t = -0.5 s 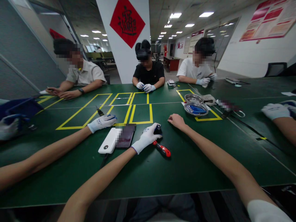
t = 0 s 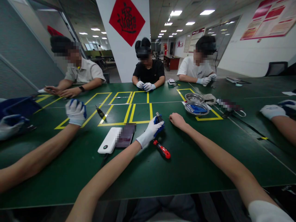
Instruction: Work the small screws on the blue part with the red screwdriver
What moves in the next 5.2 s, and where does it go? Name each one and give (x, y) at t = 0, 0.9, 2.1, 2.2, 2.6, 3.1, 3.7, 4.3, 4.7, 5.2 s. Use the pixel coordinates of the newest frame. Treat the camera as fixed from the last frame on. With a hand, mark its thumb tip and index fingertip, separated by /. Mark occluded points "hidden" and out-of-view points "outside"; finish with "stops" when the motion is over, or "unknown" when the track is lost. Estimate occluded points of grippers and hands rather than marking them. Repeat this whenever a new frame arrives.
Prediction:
small dark part with metal tip: (159, 126) (161, 120) (161, 122) (161, 122) (159, 119) stops
right hand: (170, 119)/(170, 120) (167, 121)/(166, 119) (166, 123)/(161, 122) (166, 123)/(161, 121) (164, 126)/(159, 123) (164, 124)/(161, 121) (170, 117)/(170, 116) (168, 116)/(169, 118) (167, 118)/(167, 119) (164, 118)/(163, 119)

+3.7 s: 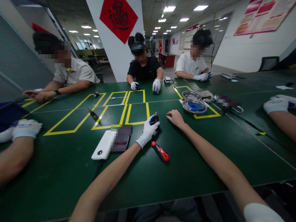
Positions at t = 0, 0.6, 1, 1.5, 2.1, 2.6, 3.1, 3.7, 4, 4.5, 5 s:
right hand: (167, 116)/(167, 116) (166, 116)/(166, 117) (165, 118)/(165, 119) (161, 118)/(161, 119) (161, 120)/(159, 121) (166, 116)/(164, 116) (170, 115)/(170, 115) (159, 114)/(159, 115) (159, 116)/(158, 117) (160, 120)/(159, 120) (156, 149)/(155, 140)

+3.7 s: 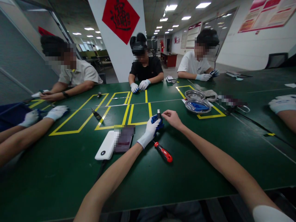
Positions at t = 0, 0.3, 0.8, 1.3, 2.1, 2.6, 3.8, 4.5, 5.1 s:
red-handled screwdriver: (160, 149) (160, 149) (160, 149) (161, 150) (185, 118) (182, 121) (183, 121) (187, 121) (185, 122)
small dark part with metal tip: (158, 117) (157, 117) (158, 117) (156, 117) (151, 122) (153, 122) (157, 126) stops
left hand: (161, 119)/(159, 116) (161, 119)/(159, 116) (162, 120)/(158, 116) (161, 119)/(157, 117) (156, 124)/(153, 119) (156, 125)/(154, 117) (159, 129)/(160, 121) (159, 130)/(160, 124) (159, 130)/(158, 124)
right hand: (162, 115)/(162, 116) (162, 116)/(161, 117) (163, 120)/(162, 121) (159, 150)/(158, 141) (192, 116)/(193, 113) (189, 121)/(191, 116) (189, 122)/(192, 117) (193, 120)/(196, 115) (191, 121)/(195, 116)

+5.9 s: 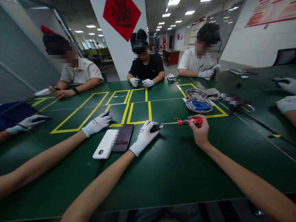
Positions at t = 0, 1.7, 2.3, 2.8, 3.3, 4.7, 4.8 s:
red-handled screwdriver: (185, 122) (180, 124) (166, 139) (163, 144) (160, 150) stops
small dark part with metal tip: (156, 128) hidden (121, 109) stops
small dark part with metal tip: hidden (238, 112) (238, 112) (238, 112) (238, 112) (222, 120) (221, 120)
right hand: (190, 121)/(194, 117) (184, 123)/(186, 121) (168, 145)/(167, 137) (144, 144)/(150, 141) (143, 151)/(145, 149) unknown

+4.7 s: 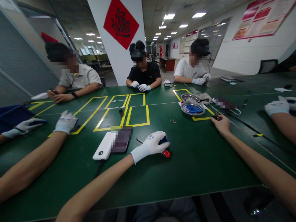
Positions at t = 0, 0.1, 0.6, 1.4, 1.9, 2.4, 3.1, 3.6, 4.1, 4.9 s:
small dark part with metal tip: (211, 121) (210, 121) (160, 129) (158, 130) (157, 131) (156, 126) (157, 126) (157, 126) (157, 124) (159, 124)
left hand: (169, 144)/(166, 142) (169, 140)/(166, 138) (167, 132)/(163, 133) (163, 139)/(159, 132) (163, 137)/(161, 133) (164, 130)/(162, 128) (163, 131)/(160, 126) (162, 130)/(161, 126) (161, 129)/(159, 124) (162, 129)/(162, 125)

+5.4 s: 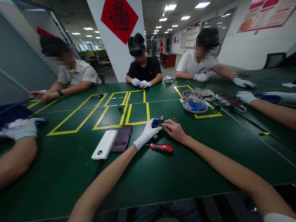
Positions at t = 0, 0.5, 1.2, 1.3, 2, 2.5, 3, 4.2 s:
left hand: (162, 127)/(160, 121) (162, 127)/(160, 120) (159, 123)/(157, 118) stops
right hand: (165, 127)/(161, 126) (165, 129)/(159, 125) (171, 119)/(169, 118) (170, 118)/(169, 117) (162, 117)/(163, 117) (160, 119)/(159, 121) stops

